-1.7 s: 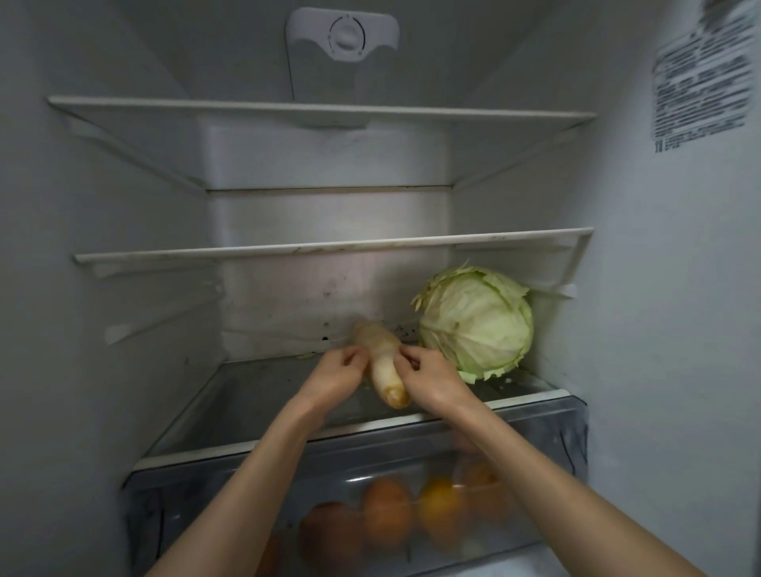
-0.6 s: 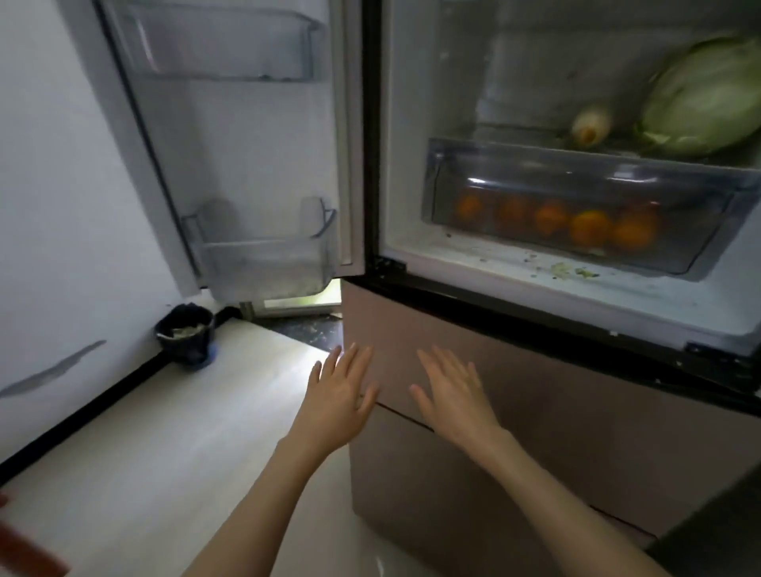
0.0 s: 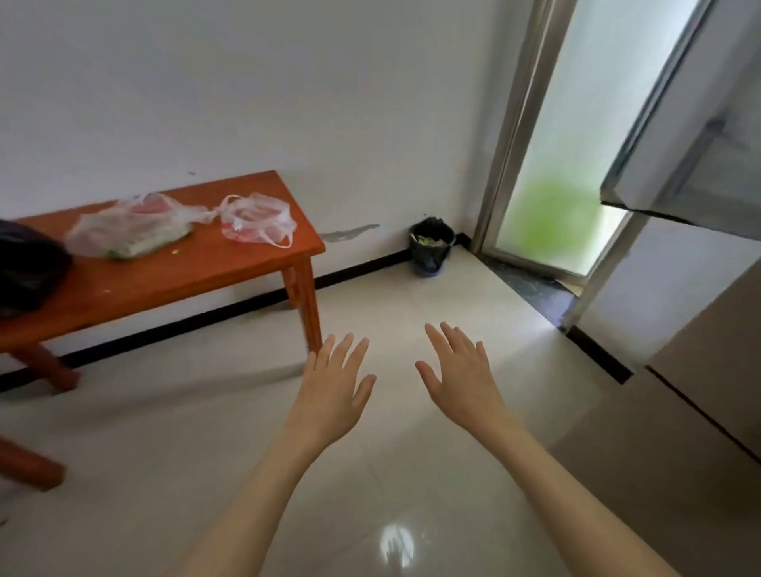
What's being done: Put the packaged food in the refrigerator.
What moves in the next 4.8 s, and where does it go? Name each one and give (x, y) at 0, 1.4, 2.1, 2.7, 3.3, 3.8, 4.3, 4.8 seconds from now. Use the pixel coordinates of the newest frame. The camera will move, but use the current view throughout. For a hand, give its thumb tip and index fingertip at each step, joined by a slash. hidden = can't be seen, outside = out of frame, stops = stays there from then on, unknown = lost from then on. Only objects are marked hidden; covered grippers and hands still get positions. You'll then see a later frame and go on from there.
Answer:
green and white food packet: (149, 242) (149, 242) (152, 232) (168, 251) (152, 221) (143, 163) (209, 162) (315, 268)
translucent plastic bag: (133, 226) (133, 226) (139, 220) (151, 234) (143, 214) (111, 196) stops
left hand: (374, 369)/(365, 329) (141, 218)/(142, 212) (152, 209)/(159, 207) (168, 226)/(171, 229) (139, 200)/(137, 201) (122, 141)/(121, 140) (152, 140)/(170, 129) (247, 204)/(273, 187)
right hand: (418, 355)/(428, 316) (175, 212)/(184, 202) (170, 219)/(176, 217) (183, 232)/(188, 229) (175, 215)/(185, 220) (141, 165)/(142, 158) (204, 142)/(213, 148) (299, 246)/(309, 248)

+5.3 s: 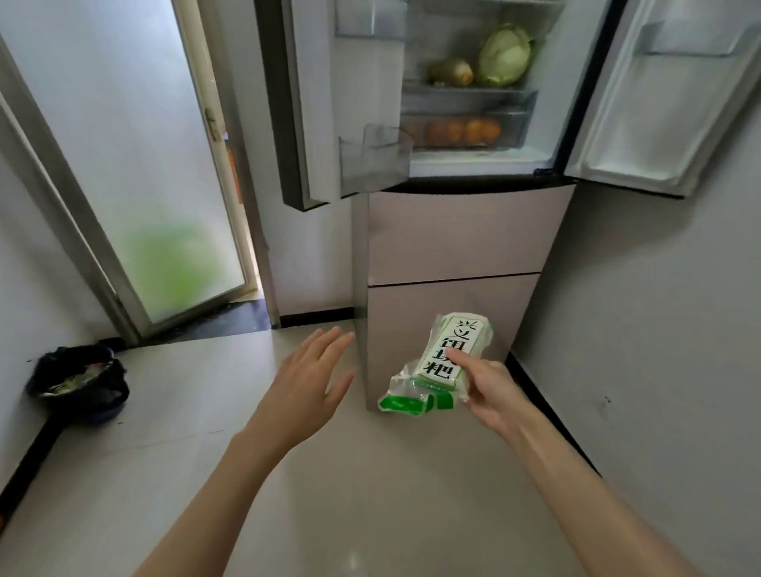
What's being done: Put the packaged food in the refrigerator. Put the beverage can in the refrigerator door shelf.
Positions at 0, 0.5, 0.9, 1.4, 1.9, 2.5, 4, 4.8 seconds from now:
green and white food packet: (447, 357) (503, 233) (520, 156) (491, 69) (432, 63) (422, 72) (471, 73) hidden
left hand: (355, 370)/(351, 336) (448, 242)/(442, 231) (476, 184)/(473, 166) (441, 103)/(430, 93) (416, 94)/(406, 98) (415, 96)/(406, 93) (416, 257)/(394, 242) outside
right hand: (442, 358)/(436, 356) (501, 252)/(496, 247) (519, 173)/(512, 170) (488, 76)/(484, 75) (431, 54)/(431, 56) (417, 74)/(412, 74) (426, 237)/(408, 220) (223, 489)/(156, 470)

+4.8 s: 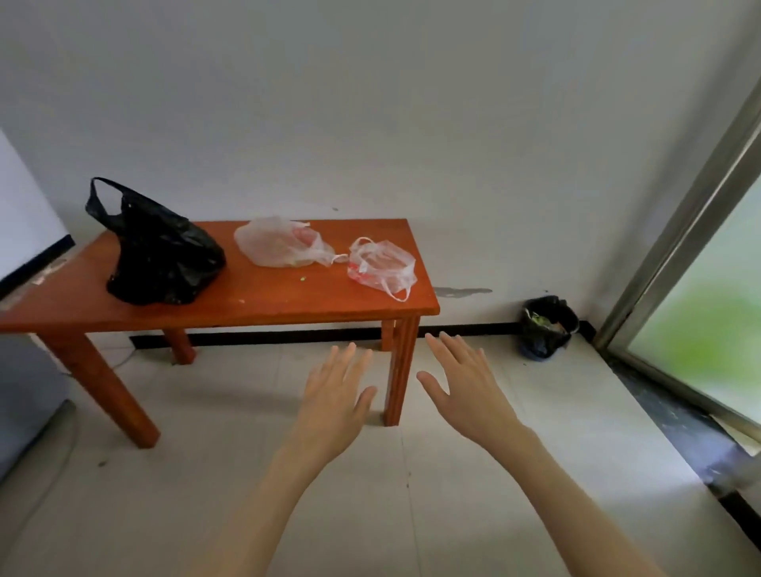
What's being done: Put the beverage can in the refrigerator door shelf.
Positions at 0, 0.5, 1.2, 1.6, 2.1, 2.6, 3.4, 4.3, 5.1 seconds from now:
black plastic bag: (160, 256) (160, 256) (160, 256) (161, 246) (160, 254) (170, 267) (180, 273) (204, 279) (204, 286)
left hand: (373, 379)/(367, 340) (278, 289)/(272, 266) (155, 224)/(139, 193) (187, 251)/(187, 235) (183, 260)/(183, 245) (164, 238)/(176, 221) (158, 233)/(167, 240) (194, 224)/(193, 230) (199, 242)/(213, 232)
right hand: (418, 365)/(427, 325) (315, 274)/(320, 251) (199, 224)/(210, 225) (195, 234)/(198, 247) (183, 248)/(179, 256) (214, 242)/(204, 244) (223, 249)/(213, 247) (241, 240)/(239, 248) (247, 241)/(250, 250)

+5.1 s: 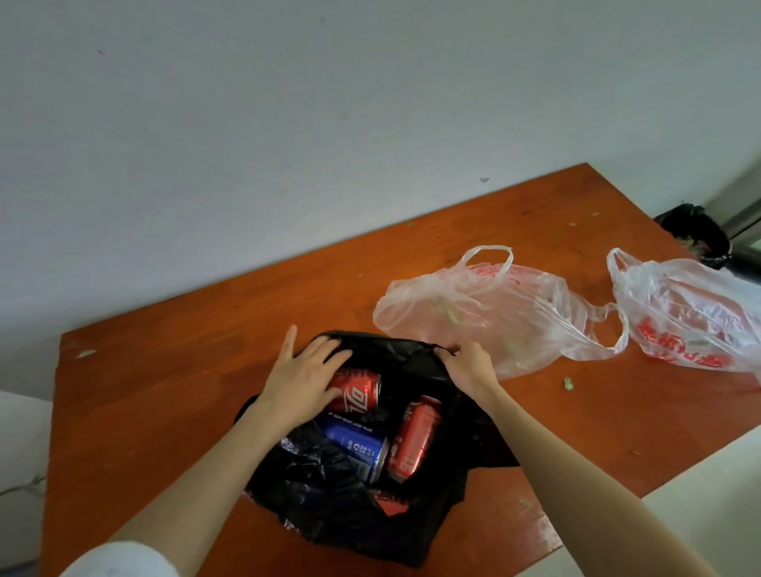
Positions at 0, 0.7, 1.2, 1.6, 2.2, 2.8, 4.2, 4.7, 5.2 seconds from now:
black plastic bag: (369, 446) (390, 451) stops
red cola can: (350, 391) (354, 392) (354, 389) (375, 401) outside hidden hidden hidden hidden
red cola can: (414, 439) (417, 442) (416, 436) (448, 418) outside hidden hidden hidden hidden
left hand: (344, 386)/(351, 344) (357, 402)/(369, 354) (359, 413)/(363, 352) (395, 427)/(378, 346) outside unknown
right hand: (438, 345)/(442, 356) (412, 428)/(440, 432) (397, 435)/(427, 423) (426, 460)/(472, 409) unknown

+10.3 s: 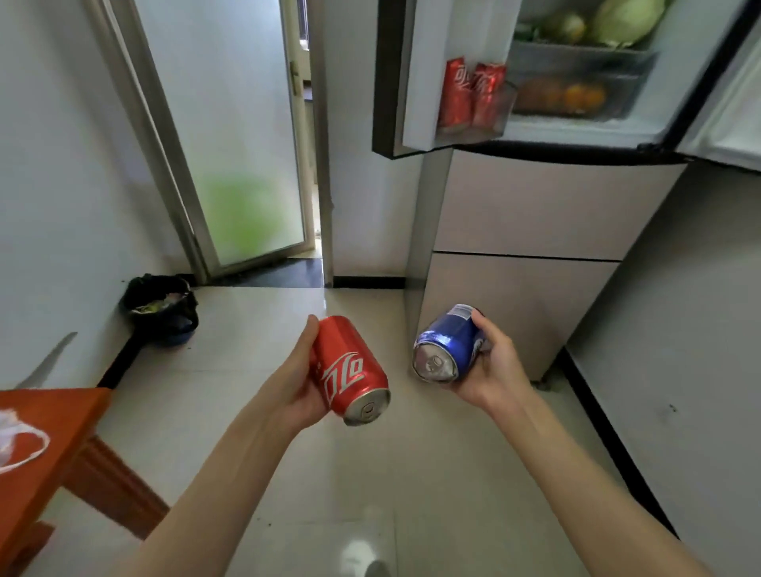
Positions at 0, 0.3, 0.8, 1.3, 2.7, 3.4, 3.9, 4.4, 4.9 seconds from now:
red cola can: (350, 370) (446, 269) (543, 61) outside outside outside hidden hidden hidden
blue Pepsi can: (449, 344) (521, 254) (583, 56) outside outside outside hidden hidden hidden
left hand: (322, 318)/(348, 348) (443, 235)/(450, 251) (559, 34)/(515, 46) outside outside outside unknown
right hand: (462, 311)/(440, 322) (538, 218)/(513, 232) (591, 23)/(571, 36) outside outside outside outside unknown

